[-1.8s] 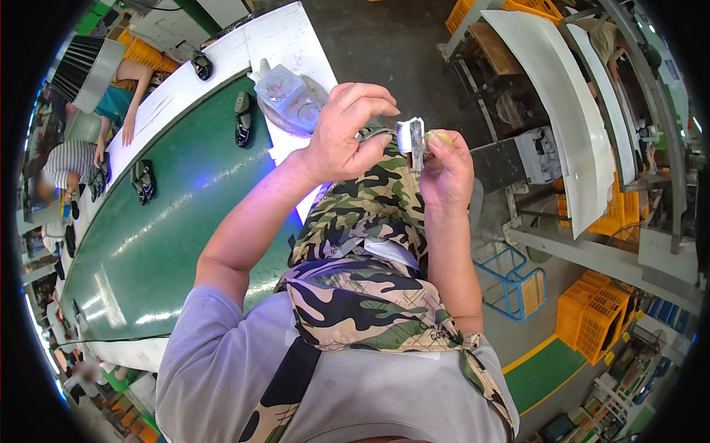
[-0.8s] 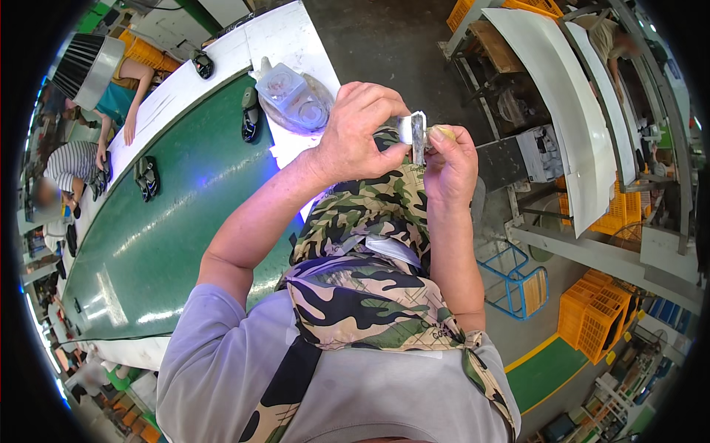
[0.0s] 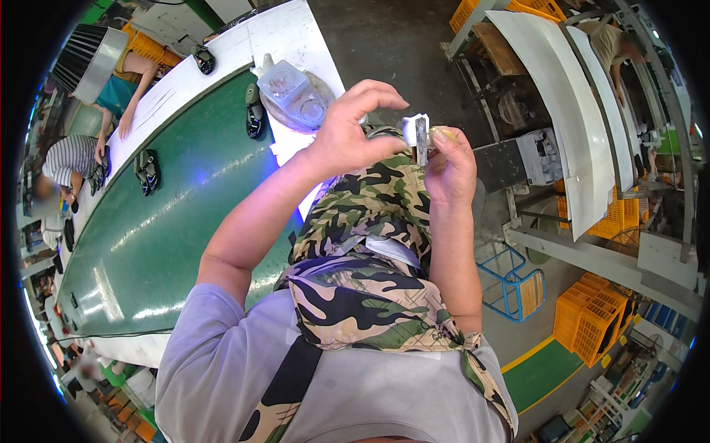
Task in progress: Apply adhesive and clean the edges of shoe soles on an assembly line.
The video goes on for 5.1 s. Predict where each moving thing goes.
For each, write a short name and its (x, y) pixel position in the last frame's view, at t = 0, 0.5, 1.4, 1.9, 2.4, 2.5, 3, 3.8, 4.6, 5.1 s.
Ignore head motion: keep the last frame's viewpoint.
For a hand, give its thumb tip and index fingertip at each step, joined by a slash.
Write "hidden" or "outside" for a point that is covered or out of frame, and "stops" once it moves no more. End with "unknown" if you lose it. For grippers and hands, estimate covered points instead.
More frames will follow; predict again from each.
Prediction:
adhesive applicator with white pad: (419, 135) (421, 139) (424, 143) (414, 142) (396, 149) (389, 148) (393, 141) (379, 127) (337, 106) (319, 111)
black patent shoe on a last: (254, 112) (254, 112) (254, 112) (254, 112) (254, 112) (254, 112) (254, 112) (253, 117) (227, 197) (231, 198)
left hand: (399, 138)/(401, 107) (398, 126)/(398, 118) (392, 137)/(401, 126) (303, 152)/(294, 145) (299, 159)/(298, 154) (298, 160)/(294, 156) (288, 153)/(291, 146) (253, 94)/(240, 85) (205, 195)/(205, 200) (231, 216)/(229, 196)
right hand: (440, 134)/(440, 131) (439, 134)/(434, 135) (443, 140)/(434, 134) (435, 140)/(426, 137) (412, 143)/(411, 141) (404, 145)/(405, 140) (404, 136)/(413, 134) (399, 124)/(400, 131) (337, 109)/(344, 106) (322, 116)/(322, 111)

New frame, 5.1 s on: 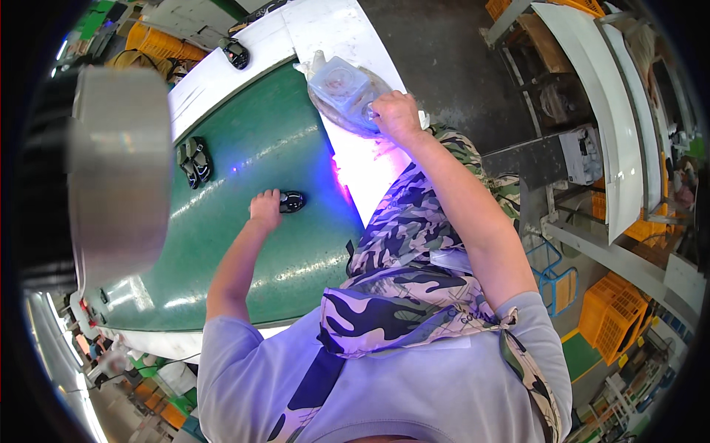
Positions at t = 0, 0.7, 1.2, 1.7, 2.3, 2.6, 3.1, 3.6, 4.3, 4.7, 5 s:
adhesive applicator with white pad: (374, 113) (397, 113) (392, 125) (406, 114) (407, 125) (405, 123) (375, 126) (354, 118) (359, 119) (356, 129) (356, 136)
black patent shoe on a last: (283, 202) (287, 175) (332, 183) (363, 193) (376, 174) (373, 159) (343, 162) (328, 191) (332, 199) stops
left hand: (279, 214)/(275, 195) (288, 172)/(294, 163) (343, 172)/(329, 148) (360, 164)/(355, 144) (361, 148)/(369, 128) (355, 139)/(362, 117) (338, 169)/(336, 136) (334, 214)/(335, 174) (337, 214)/(341, 181) (335, 196)/(343, 179) (334, 191)/(345, 176)
right hand: (377, 118)/(378, 113) (403, 105)/(411, 106) (398, 120)/(409, 114) (407, 107)/(423, 100) (411, 117)/(422, 107) (408, 115)/(420, 103) (378, 117)/(392, 103) (360, 111)/(373, 96) (365, 113)/(378, 100) (364, 127)/(378, 115) (365, 135)/(379, 123)

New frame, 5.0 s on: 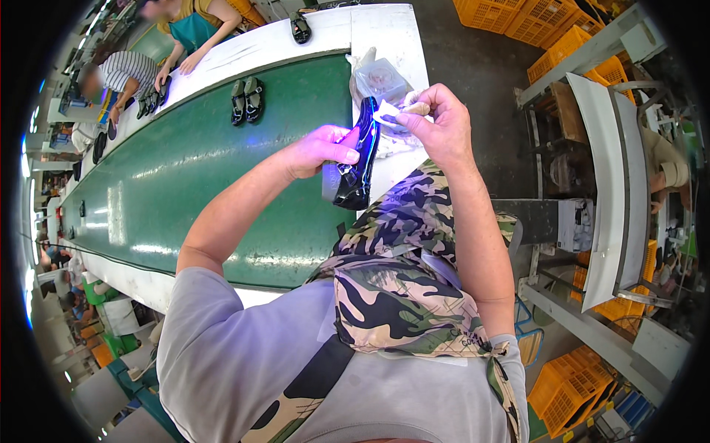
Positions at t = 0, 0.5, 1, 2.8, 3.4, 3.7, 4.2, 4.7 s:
adhesive applicator with white pad: (393, 115) (390, 128) (386, 140) (389, 146) (394, 148) (403, 142) (461, 143) (538, 172)
black patent shoe on a last: (357, 155) (358, 152) (354, 149) (351, 149) (354, 148) (356, 146) (375, 135) (469, 134)
left hand: (355, 158)/(367, 152) (356, 150)/(370, 147) (353, 140)/(368, 141) (335, 128)/(362, 137) (335, 139)/(368, 140) (335, 134)/(381, 142) (359, 124)/(408, 138) (443, 102)/(471, 123)
right hand: (400, 117)/(416, 111) (398, 129)/(411, 123) (391, 140)/(406, 134) (396, 153)/(414, 145) (400, 155)/(420, 151) (409, 148)/(428, 145) (475, 145)/(482, 142) (545, 180)/(544, 176)

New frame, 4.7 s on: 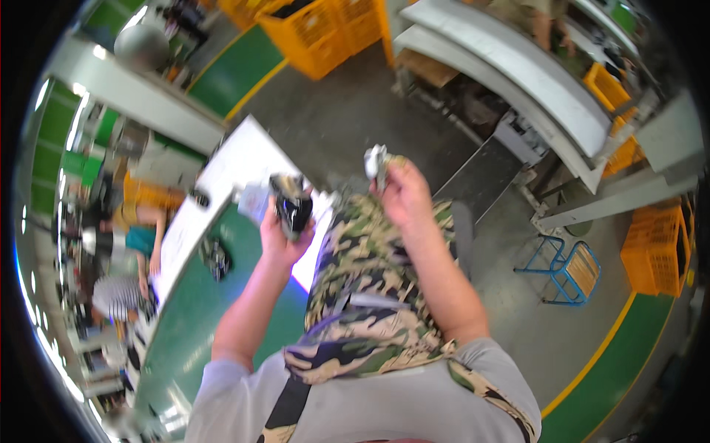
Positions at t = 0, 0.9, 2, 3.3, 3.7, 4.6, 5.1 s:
adhesive applicator with white pad: (378, 164) (401, 187) (410, 187) (434, 181) (373, 177) (323, 208) (308, 213)
black patent shoe on a last: (291, 204) (466, 25) (483, 27) stops
black patent shoe on a last: (211, 261) (211, 261) (211, 261) (227, 254) (261, 283) (285, 299) (258, 266)
black patent shoe on a last: (221, 257) (221, 257) (221, 257) (220, 248) (225, 273) (224, 314) (224, 314)
left hand: (268, 198)/(301, 188) (466, 30)/(454, 23) (376, 181)/(375, 163) (234, 241)/(227, 246) (255, 292)/(256, 281) (293, 309)/(276, 307) (262, 272)/(258, 262)
right hand: (390, 163)/(387, 161) (410, 185)/(412, 187) (418, 186)/(419, 185) (444, 174)/(445, 173) (382, 170)/(383, 168) (325, 200)/(333, 199) (307, 208)/(315, 204)

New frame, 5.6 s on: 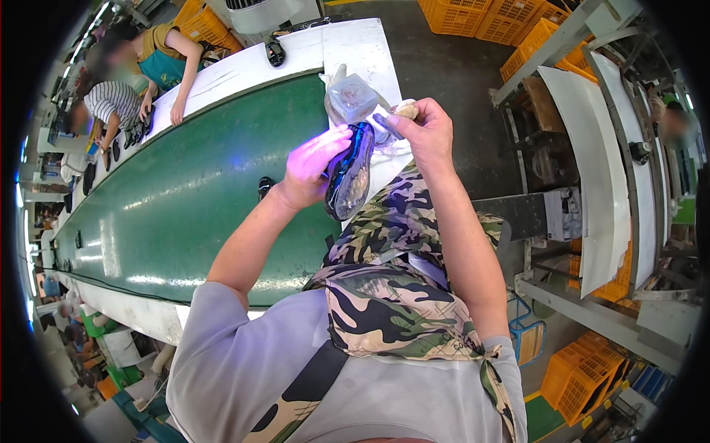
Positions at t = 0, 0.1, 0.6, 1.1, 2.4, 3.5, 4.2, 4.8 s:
adhesive applicator with white pad: (389, 124) (388, 126) (381, 145) (388, 151) (389, 146) (382, 168) (399, 169) (430, 164)
black patent shoe on a last: (349, 172) (352, 174) (359, 167) (369, 166) (365, 185) (363, 169) (372, 173) (404, 168)
left hand: (349, 164)/(350, 140) (350, 164)/(350, 140) (342, 159)/(352, 139) (347, 169)/(356, 144) (350, 192)/(360, 181) (344, 155)/(355, 159) (341, 155)/(358, 161) (354, 150)/(386, 159)
right hand: (391, 118)/(403, 115) (390, 119)/(403, 116) (384, 140)/(395, 133) (391, 145)/(402, 138) (396, 146)/(411, 142) (386, 171)/(400, 162) (404, 178)/(420, 173) (431, 172)/(447, 170)

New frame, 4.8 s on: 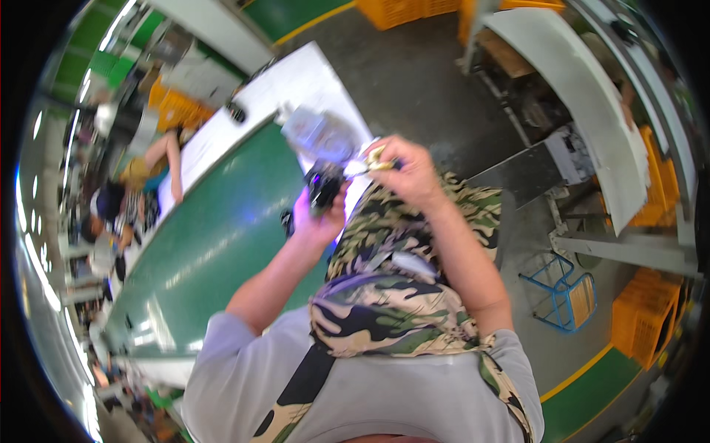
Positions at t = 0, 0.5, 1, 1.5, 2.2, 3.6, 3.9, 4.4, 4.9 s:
adhesive applicator with white pad: (366, 167) (457, 152) (460, 161) (461, 160) (473, 162) (349, 147) (350, 147) (334, 155) (296, 159)
black patent shoe on a last: (324, 186) (381, 133) (608, 12) (644, 49) hidden hidden hidden hidden hidden
black patent shoe on a last: (288, 224) (288, 224) (288, 224) (288, 224) (288, 224) (303, 194) (308, 197) (307, 196) (275, 197)
left hand: (311, 181)/(342, 176) (362, 112)/(396, 119) (620, 20)/outside unknown
right hand: (371, 174)/(384, 166) (460, 153)/(467, 157) (463, 159)/(468, 161) (466, 161)/(471, 164) (479, 163)/(480, 163) (347, 140)/(358, 134) (348, 139)/(359, 133) (336, 149)/(347, 141) (297, 153)/(306, 143)

